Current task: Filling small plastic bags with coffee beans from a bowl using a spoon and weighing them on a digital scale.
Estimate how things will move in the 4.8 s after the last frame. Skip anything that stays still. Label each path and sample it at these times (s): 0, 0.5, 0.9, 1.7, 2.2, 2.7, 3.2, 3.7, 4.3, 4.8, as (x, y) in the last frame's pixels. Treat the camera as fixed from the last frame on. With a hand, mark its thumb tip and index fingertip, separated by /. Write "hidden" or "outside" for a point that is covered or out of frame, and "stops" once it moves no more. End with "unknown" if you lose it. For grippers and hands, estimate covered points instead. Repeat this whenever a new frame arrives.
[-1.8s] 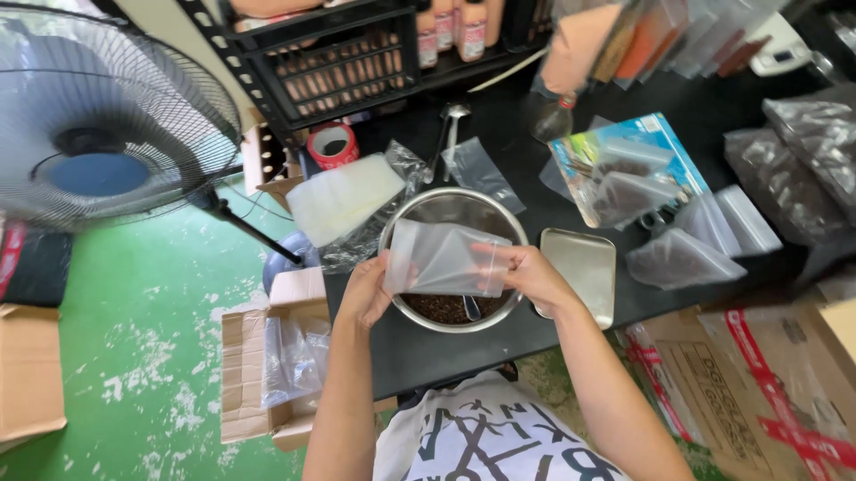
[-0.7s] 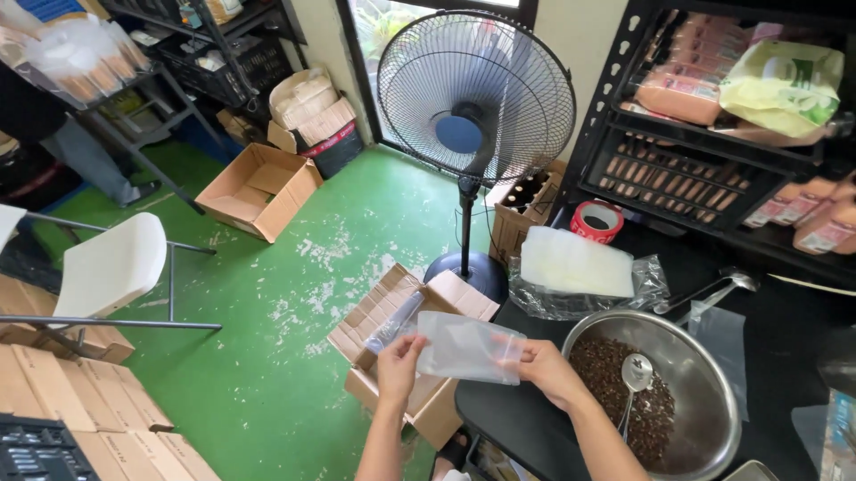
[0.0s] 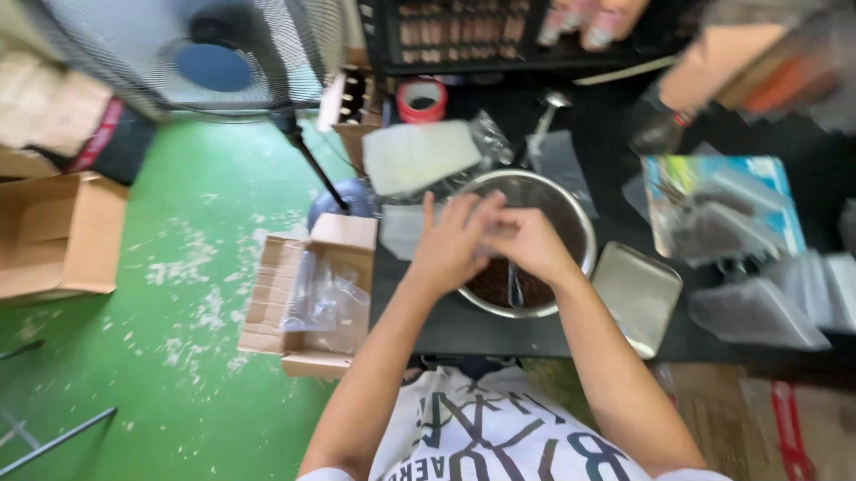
clear zip pouch: (405, 230) (430, 223) (445, 257) (457, 207) (501, 229) (465, 225) (450, 217) (481, 220) (481, 221) (489, 230)
long metal spoon: (514, 278) (521, 241) (548, 220) (578, 217) (575, 180) (565, 229) (537, 232) (583, 187) (599, 192) (588, 217)
left hand: (482, 261)/(495, 200) (444, 203)/(415, 172) (427, 210)/(431, 218) (477, 208)/(432, 159) (523, 253)/(495, 190) (494, 235)/(451, 186) (481, 221)/(432, 171) (509, 239)/(472, 178) (508, 246)/(463, 171) (502, 242)/(489, 232)
right hand: (468, 243)/(473, 220) (531, 264)/(533, 264) (593, 227)/(582, 221) (618, 192)/(603, 196) (608, 163)/(579, 179) (561, 209)/(572, 206) (562, 212)/(550, 220) (630, 156)/(619, 161) (657, 169)/(646, 171) (643, 207)/(634, 208)

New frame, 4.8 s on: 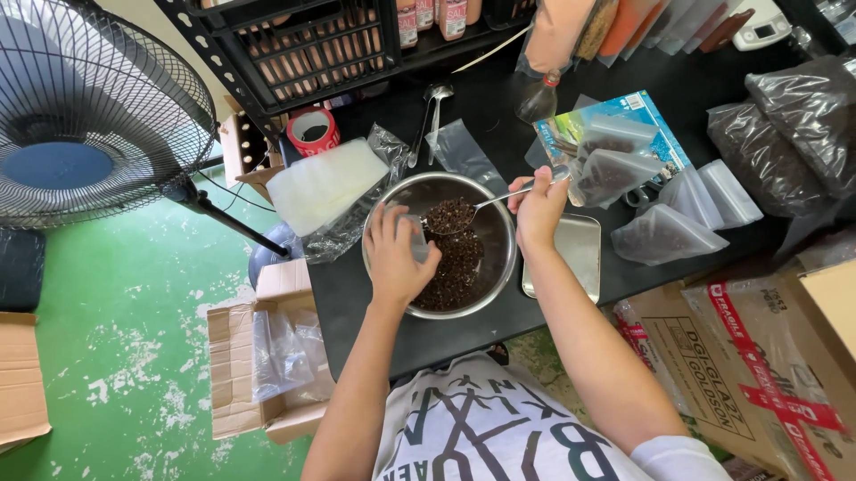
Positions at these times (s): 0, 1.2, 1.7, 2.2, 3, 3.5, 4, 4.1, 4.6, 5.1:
clear zip pouch: (415, 238) (418, 226) (419, 224) (416, 223) (415, 221) (416, 220) (411, 242) (411, 242) (416, 243) (409, 232)
long metal spoon: (495, 199) (506, 204) (506, 201) (505, 200) (503, 199) (503, 199) (502, 208) (503, 209) (503, 214) (511, 189)
left hand: (432, 244)/(415, 240) (445, 233)/(446, 230) (446, 236)/(451, 232) (440, 238)/(442, 232) (443, 240)/(443, 235) (447, 240)/(443, 238) (510, 326)/(503, 326) (500, 334)/(495, 337) (459, 274)/(393, 223) (433, 249)/(376, 194)
right hand: (547, 170)/(540, 173) (551, 177)/(541, 181) (552, 174)/(540, 179) (552, 174)/(541, 178) (548, 173)/(539, 177) (548, 174)/(541, 177) (544, 183)/(537, 186) (545, 184)/(538, 186) (544, 188)/(539, 191) (569, 159)/(562, 162)

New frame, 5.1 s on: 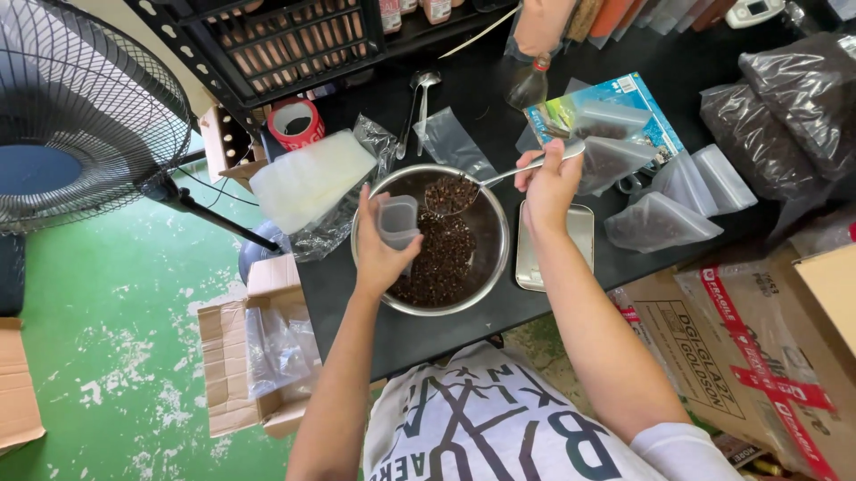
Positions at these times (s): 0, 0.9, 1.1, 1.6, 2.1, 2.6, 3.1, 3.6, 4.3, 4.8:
clear zip pouch: (397, 223) (367, 230) (358, 226) (394, 221) (404, 227) (366, 221) (398, 220) (426, 220) (588, 218) (583, 218)
long metal spoon: (500, 176) (446, 226) (456, 224) (484, 172) (455, 187) (449, 228) (496, 174) (500, 194) (720, 240) (494, 238)
left hand: (421, 240)/(361, 185) (382, 230)/(308, 192) (374, 223)/(296, 188) (422, 237)/(362, 189) (425, 244)/(375, 196) (364, 220)/(327, 184) (423, 235)/(376, 189) (446, 241)/(406, 188) (595, 252)/(575, 175) (432, 254)/(412, 235)
right hand: (559, 144)/(552, 147) (460, 202)/(455, 209) (475, 194)/(467, 203) (525, 125)/(514, 132) (473, 172)/(461, 177) (468, 205)/(458, 212) (554, 139)/(542, 142) (527, 191)/(521, 186) (790, 253)/(777, 245) (524, 220)/(515, 224)

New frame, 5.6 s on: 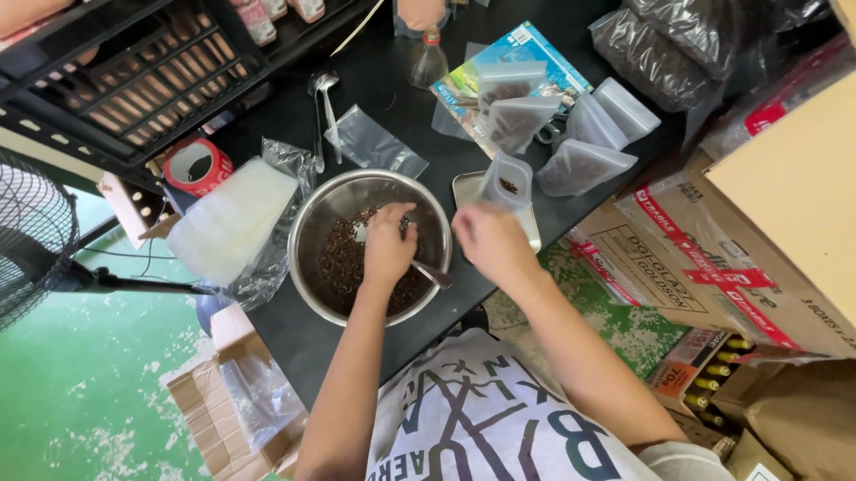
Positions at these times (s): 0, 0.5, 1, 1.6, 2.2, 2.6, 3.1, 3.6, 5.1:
clear zip pouch: (506, 184) (485, 196) (511, 193) (493, 173) (516, 137) (502, 129) (500, 136) (506, 125) outside
long metal spoon: (420, 266) (376, 239) stops
bunch of filled coffee pouches: (594, 136) (594, 136) (594, 136) (594, 136) (594, 136) (562, 159) (543, 163) (531, 172) outside
filled coffee pouch: (520, 122) (520, 122) (520, 122) (520, 122) (520, 122) (517, 116) (509, 127) (513, 117) outside
filled coffee pouch: (511, 81) (511, 81) (511, 81) (511, 81) (511, 81) (511, 81) (511, 81) (511, 81) outside
left hand: (412, 226)/(413, 207) (488, 196)/(487, 167) (505, 157)/(513, 157) (466, 137)/(470, 133) (513, 113)/(506, 113) (501, 100)/(495, 96) (502, 100)/(500, 100) (510, 93)/(503, 92) outside
right hand: (453, 226)/(455, 224) (495, 181)/(498, 185) (516, 152)/(514, 158) (529, 180)/(527, 188) (589, 167)/(626, 93) (580, 144)/(585, 136) (575, 138)/(579, 133) (561, 139)/(565, 134) outside

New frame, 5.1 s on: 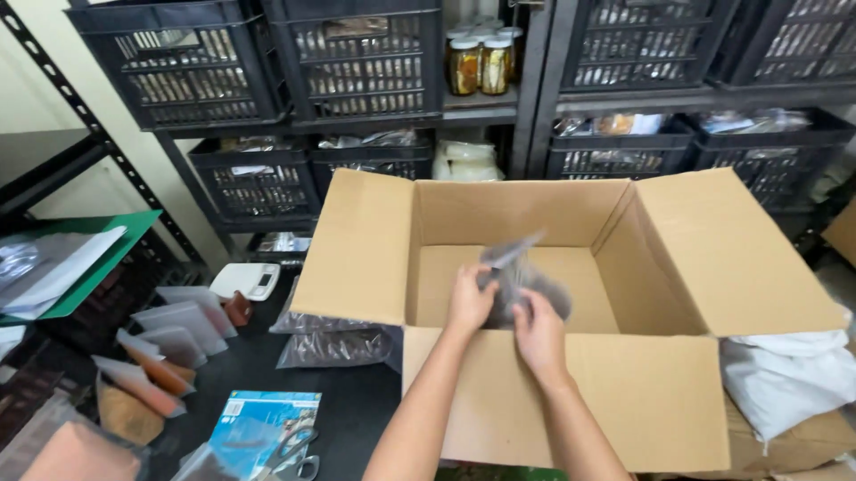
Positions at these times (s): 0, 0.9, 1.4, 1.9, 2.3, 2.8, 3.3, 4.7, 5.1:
bunch of filled coffee pouches: (538, 294) (548, 302) (553, 306) (553, 306) (553, 306) hidden hidden hidden hidden
filled coffee pouch: (205, 466) outside (203, 439) (483, 260) (556, 315) hidden hidden hidden hidden
left hand: (495, 282)/(489, 270) outside outside/(232, 480) (450, 298)/(439, 278) (353, 452)/(356, 422) outside outside outside outside
right hand: (516, 306)/(520, 292) outside/(268, 462) (268, 450)/(265, 446) (482, 310)/(483, 297) (344, 439)/(338, 425) outside outside outside outside

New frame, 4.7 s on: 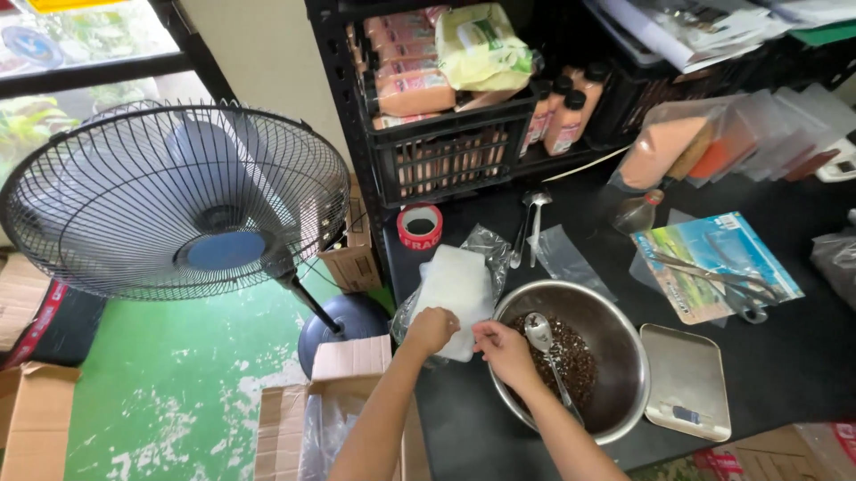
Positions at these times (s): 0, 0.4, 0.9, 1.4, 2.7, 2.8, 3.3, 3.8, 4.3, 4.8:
clear zip pouch: (452, 297) (453, 285) (511, 276) (551, 286) (602, 299) (604, 301) (596, 303) (588, 301) (593, 307) (569, 303)
left hand: (455, 327)/(456, 324) (477, 332)/(475, 324) (528, 310)/(531, 314) (537, 301)/(536, 302) (536, 293)/(535, 284) (542, 297)/(543, 288) (545, 300)/(538, 289) (530, 286)/(529, 285) (530, 284)/(532, 294) (568, 325)/(561, 282)
right hand: (480, 338)/(472, 330) (481, 323)/(468, 330) (529, 305)/(518, 309) (557, 301)/(576, 286) (639, 309)/(630, 279) (639, 316)/(630, 283) (639, 318)/(628, 285) (618, 320)/(613, 286) (637, 334)/(625, 297) (624, 292)/(626, 287)

